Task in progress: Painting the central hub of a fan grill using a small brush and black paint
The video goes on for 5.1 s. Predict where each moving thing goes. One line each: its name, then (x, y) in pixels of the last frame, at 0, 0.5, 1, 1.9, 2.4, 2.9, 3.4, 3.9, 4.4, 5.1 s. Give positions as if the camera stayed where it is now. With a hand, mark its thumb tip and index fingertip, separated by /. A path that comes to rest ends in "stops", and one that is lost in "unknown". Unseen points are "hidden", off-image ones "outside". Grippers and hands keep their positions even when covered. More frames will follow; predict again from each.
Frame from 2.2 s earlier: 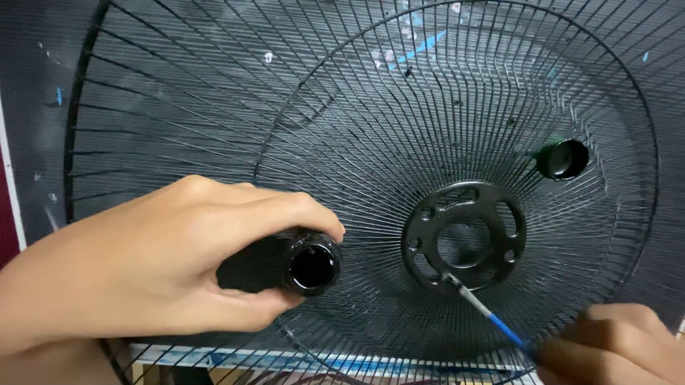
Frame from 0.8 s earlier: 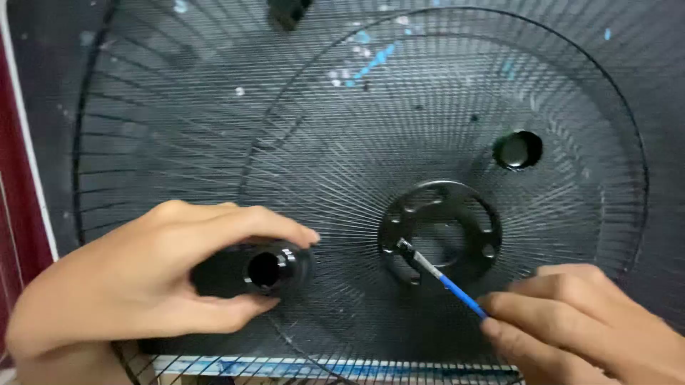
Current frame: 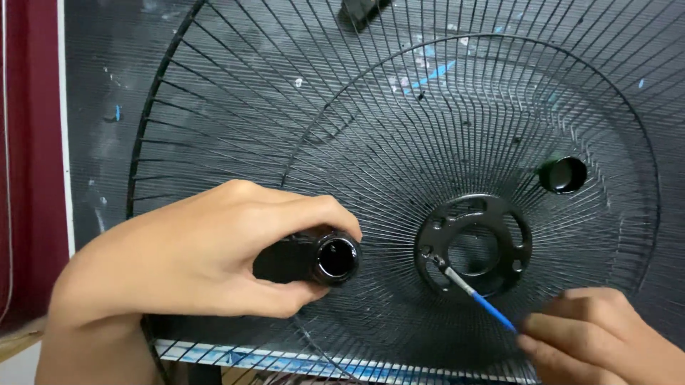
small dark paint bottle: (326, 256) (326, 256) (328, 255) (328, 254) (326, 253) (329, 246) (329, 244) (329, 240) (324, 250) (324, 248)
blue-handled paintbrush: (488, 306) (483, 302) (479, 306) (502, 292) (506, 284) (510, 282) (504, 300) (514, 294) (514, 235) (503, 229)
left hand: (319, 292)/(348, 256) (317, 293)/(343, 257) (316, 292)/(342, 263) (313, 290)/(340, 262) (318, 284)/(344, 254) (318, 278)/(344, 240) (317, 275)/(346, 238) (319, 276)/(343, 240) (312, 289)/(333, 252) (309, 280)/(333, 247)
right hand: (540, 365)/(528, 342) (536, 368)/(522, 337) (523, 364)/(518, 341) (550, 356)/(536, 334) (567, 350)/(548, 321) (562, 349)/(549, 319) (550, 351)/(539, 321) (558, 331)/(546, 323) (587, 229)/(547, 214) (546, 252)/(539, 235)

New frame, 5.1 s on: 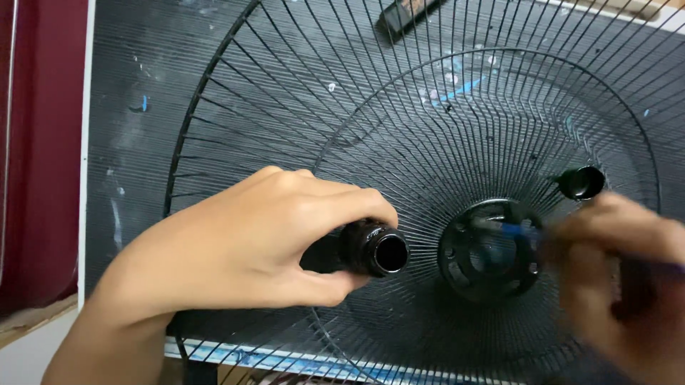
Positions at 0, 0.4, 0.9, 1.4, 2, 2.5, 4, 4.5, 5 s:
blue-handled paintbrush: (532, 233) (522, 262) (542, 223) (551, 234) (515, 270) (505, 277) (520, 269) (606, 223) (647, 200)
left hand: (359, 277)/(381, 246) (354, 278)/(376, 250) (355, 277)/(375, 248) (356, 278)/(375, 247) (355, 277)/(379, 243) (352, 274)/(375, 242) (349, 274)/(369, 247) (341, 272)/(381, 243) (356, 276)/(378, 248)
right hand: (574, 255)/(568, 239) (575, 270)/(549, 263) (613, 241)/(584, 229) (605, 255)/(575, 252) (553, 312)/(544, 313) (558, 326)/(547, 296) (570, 359)/(541, 318) unknown

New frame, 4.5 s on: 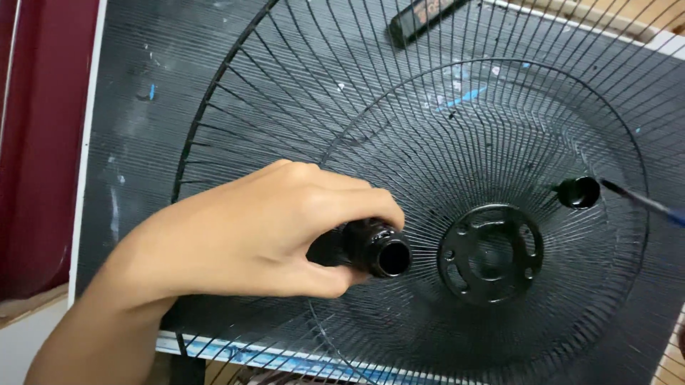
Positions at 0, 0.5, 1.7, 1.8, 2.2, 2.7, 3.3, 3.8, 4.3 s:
blue-handled paintbrush: (594, 235) (631, 216) (497, 287) (506, 308) (495, 288) (498, 311) (496, 283) (500, 289) (506, 284)
left hand: (347, 269)/(388, 242) (362, 274)/(384, 248) (363, 275)/(381, 243) (360, 277)/(381, 243) (364, 273)/(377, 246) (361, 273)/(374, 247) (351, 272)/(372, 248) stops

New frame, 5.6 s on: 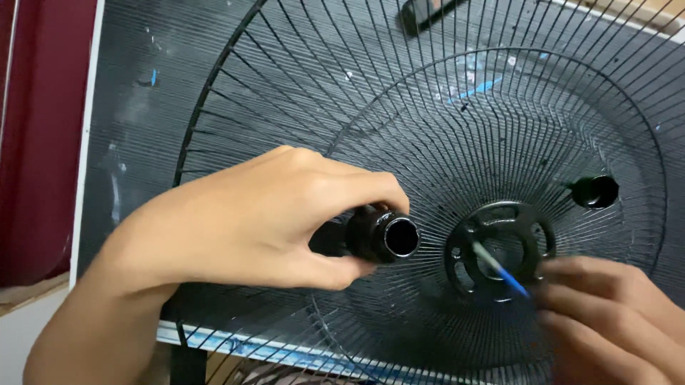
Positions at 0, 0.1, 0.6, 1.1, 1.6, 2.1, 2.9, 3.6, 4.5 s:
blue-handled paintbrush: (513, 281) (492, 293) (530, 335) (658, 212) (642, 238) (618, 262) (590, 292) (590, 302) (614, 285)
left hand: (362, 265)/(387, 237) (361, 266)/(385, 240) (369, 270)/(388, 236) (375, 274)/(400, 231) (377, 274)/(402, 224) (379, 274)/(405, 231) (369, 269)/(400, 233) (369, 270)/(398, 230) (372, 271)/(399, 227)
right hand: (551, 362)/(518, 330) (541, 358)/(515, 329) (563, 356)/(576, 353) outside (657, 301)/(654, 254) unknown

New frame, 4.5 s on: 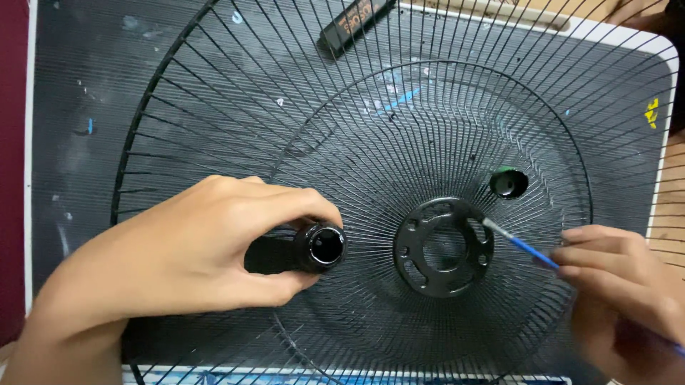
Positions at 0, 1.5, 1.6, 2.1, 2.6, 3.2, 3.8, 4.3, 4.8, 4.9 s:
small dark paint bottle: (318, 244) (319, 244) (317, 245) (316, 245) (317, 245) (316, 245) (317, 244) (317, 247) (316, 257) (307, 257)
blue-handled paintbrush: (546, 260) (521, 268) (543, 280) (547, 288) (549, 296) (603, 249) (576, 236) (617, 211) (667, 179) outside
left hand: (310, 281)/(331, 236) (311, 281)/(334, 236) (312, 281)/(332, 236) (307, 281)/(329, 234) (309, 282)/(331, 234) (308, 281)/(330, 234) (310, 284)/(332, 235) (311, 284)/(331, 237) (307, 295)/(336, 251) (302, 299)/(331, 247)
right hand: (580, 329)/(553, 274) (594, 346)/(545, 296) (586, 338)/(551, 298) (596, 320)/(567, 298) (595, 325)/(571, 312) (657, 278)/(641, 264) (630, 271)/(612, 256) unknown

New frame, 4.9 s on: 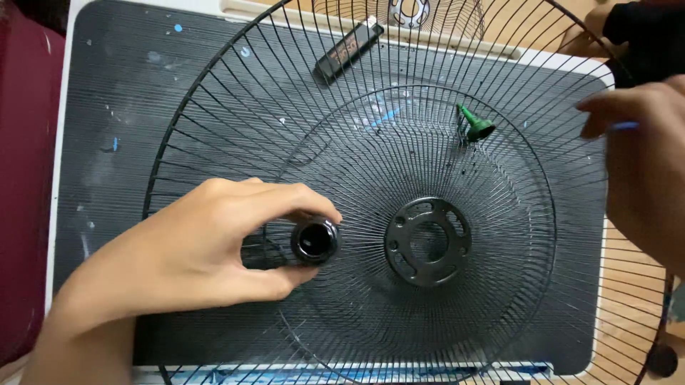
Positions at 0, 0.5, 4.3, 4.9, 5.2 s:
small dark paint bottle: (315, 238) (304, 232) (142, 353) outside outside
blue-handled paintbrush: (625, 126) (500, 111) (598, 222) (553, 207) (538, 211)
green nozzle cap: (476, 126) (470, 128) (576, 279) (540, 261) (525, 272)
left hand: (311, 275)/(334, 229) (306, 268)/(326, 223) (159, 341)/(139, 357) outside outside
right hand: (617, 121)/(583, 112) (481, 130)/(507, 113) (598, 270)/(653, 268) (564, 253)/(606, 245) (553, 264)/(599, 254)

